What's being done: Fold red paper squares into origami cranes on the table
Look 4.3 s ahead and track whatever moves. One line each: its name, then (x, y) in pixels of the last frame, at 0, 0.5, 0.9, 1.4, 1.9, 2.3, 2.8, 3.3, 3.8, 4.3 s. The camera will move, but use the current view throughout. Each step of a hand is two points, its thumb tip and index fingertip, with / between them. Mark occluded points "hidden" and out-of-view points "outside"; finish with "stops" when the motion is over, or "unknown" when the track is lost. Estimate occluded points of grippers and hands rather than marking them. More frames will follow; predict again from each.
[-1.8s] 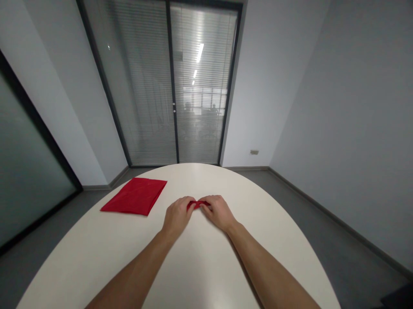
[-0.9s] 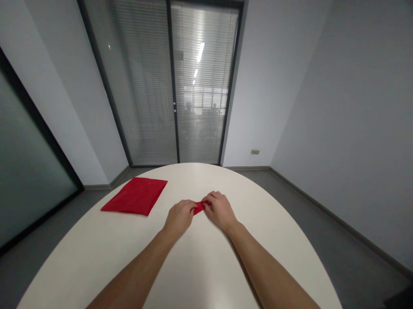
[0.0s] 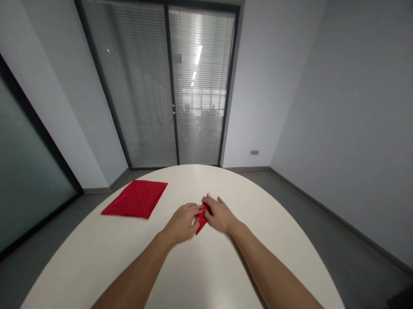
left hand: (197, 219)/(206, 214) (197, 222)/(207, 214) (199, 216)/(203, 213) (194, 217)/(201, 211) (194, 210)/(199, 209) (195, 208)/(198, 210) (193, 211)/(196, 204) (192, 211)/(195, 198) (194, 211)/(200, 211) (194, 211)/(198, 208)
right hand: (206, 212)/(201, 201) (206, 211)/(204, 196) (205, 212)/(200, 200) (208, 209)/(199, 204) (208, 213)/(199, 208) (205, 208)/(203, 212) (204, 209)/(202, 209) (202, 209)/(198, 209) stops

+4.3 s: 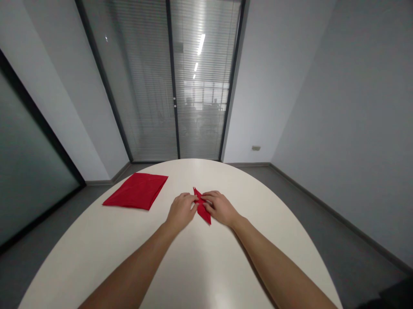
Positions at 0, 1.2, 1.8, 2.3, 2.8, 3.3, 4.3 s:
red origami crane: (202, 207) (201, 201) (207, 201) (208, 199) (209, 197) (207, 191) (208, 202)
left hand: (197, 203)/(200, 200) (197, 206)/(200, 203) (199, 202)/(203, 201) (204, 201)/(206, 200) (203, 200)/(205, 198) stops
right hand: (206, 204)/(199, 199) (212, 204)/(207, 205) (213, 203)/(210, 197) (214, 199)/(211, 199) (215, 197)/(213, 194) (213, 195)/(208, 190) (214, 195)/(211, 195)

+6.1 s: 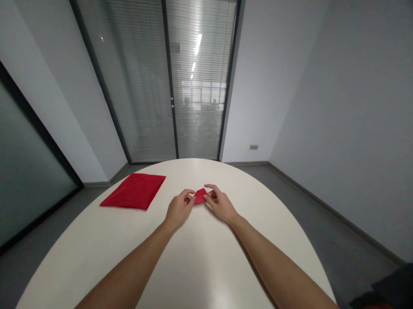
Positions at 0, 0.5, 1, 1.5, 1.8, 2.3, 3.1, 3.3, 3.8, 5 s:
left hand: (194, 197)/(196, 194) (195, 195)/(190, 186) (197, 199)/(198, 195) (196, 198)/(195, 194) (196, 198)/(196, 196) (194, 197)/(198, 196) (198, 198)/(198, 193) (197, 197)/(197, 192) (196, 196)/(197, 196) (196, 196)/(197, 197)
right hand: (205, 196)/(204, 187) (203, 200)/(204, 198) (202, 199)/(202, 196) (204, 197)/(205, 195) (204, 197)/(204, 198) (204, 200)/(198, 199) (203, 198)/(203, 193) (203, 197)/(201, 193) (203, 196)/(202, 196) (202, 197)/(201, 198)

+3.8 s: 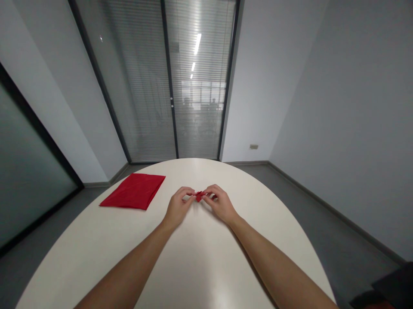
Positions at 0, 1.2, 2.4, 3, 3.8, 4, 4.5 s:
right hand: (203, 196)/(202, 195) (202, 197)/(201, 198) (204, 197)/(202, 194) (203, 199)/(201, 191) (209, 191)/(206, 187) stops

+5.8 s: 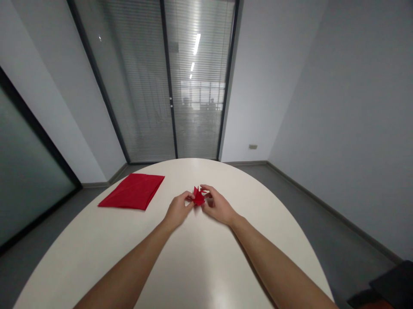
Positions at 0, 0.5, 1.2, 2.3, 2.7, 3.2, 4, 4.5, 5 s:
left hand: (193, 202)/(196, 199) (192, 193)/(195, 185) (194, 196)/(196, 195) (195, 199)/(192, 188) (193, 196)/(193, 194) (193, 197)/(195, 196) stops
right hand: (206, 205)/(201, 187) (205, 204)/(199, 189) (204, 204)/(198, 191) (205, 198)/(206, 183) (203, 200)/(205, 186) (204, 196)/(202, 195) stops

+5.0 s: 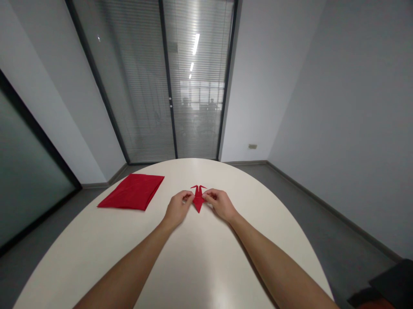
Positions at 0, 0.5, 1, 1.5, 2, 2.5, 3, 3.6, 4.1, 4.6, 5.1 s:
red origami crane: (198, 198) (197, 198) (200, 197) (213, 188) (217, 180) stops
red paper square: (133, 191) (133, 191) (133, 191) (133, 191) (133, 191) (133, 191) (133, 191) (131, 191) (128, 190) (174, 196) (192, 219)
left hand: (194, 196)/(196, 197) (193, 194)/(194, 195) (192, 193)/(194, 195) (193, 195)/(194, 198) (193, 196)/(195, 199) (193, 197)/(195, 199) (193, 197)/(195, 200) (161, 190)/(157, 183) (145, 191)/(147, 187) (184, 206)/(193, 200) (193, 208)/(200, 201)
right hand: (202, 195)/(201, 198) (204, 198)/(200, 194) (205, 196)/(204, 193) (221, 191)/(216, 191) (218, 194)/(214, 188) (216, 191)/(217, 182) (215, 191)/(219, 183) (218, 191)/(218, 190) (218, 192)/(217, 191) (218, 192)/(217, 192) (207, 194)/(206, 194)

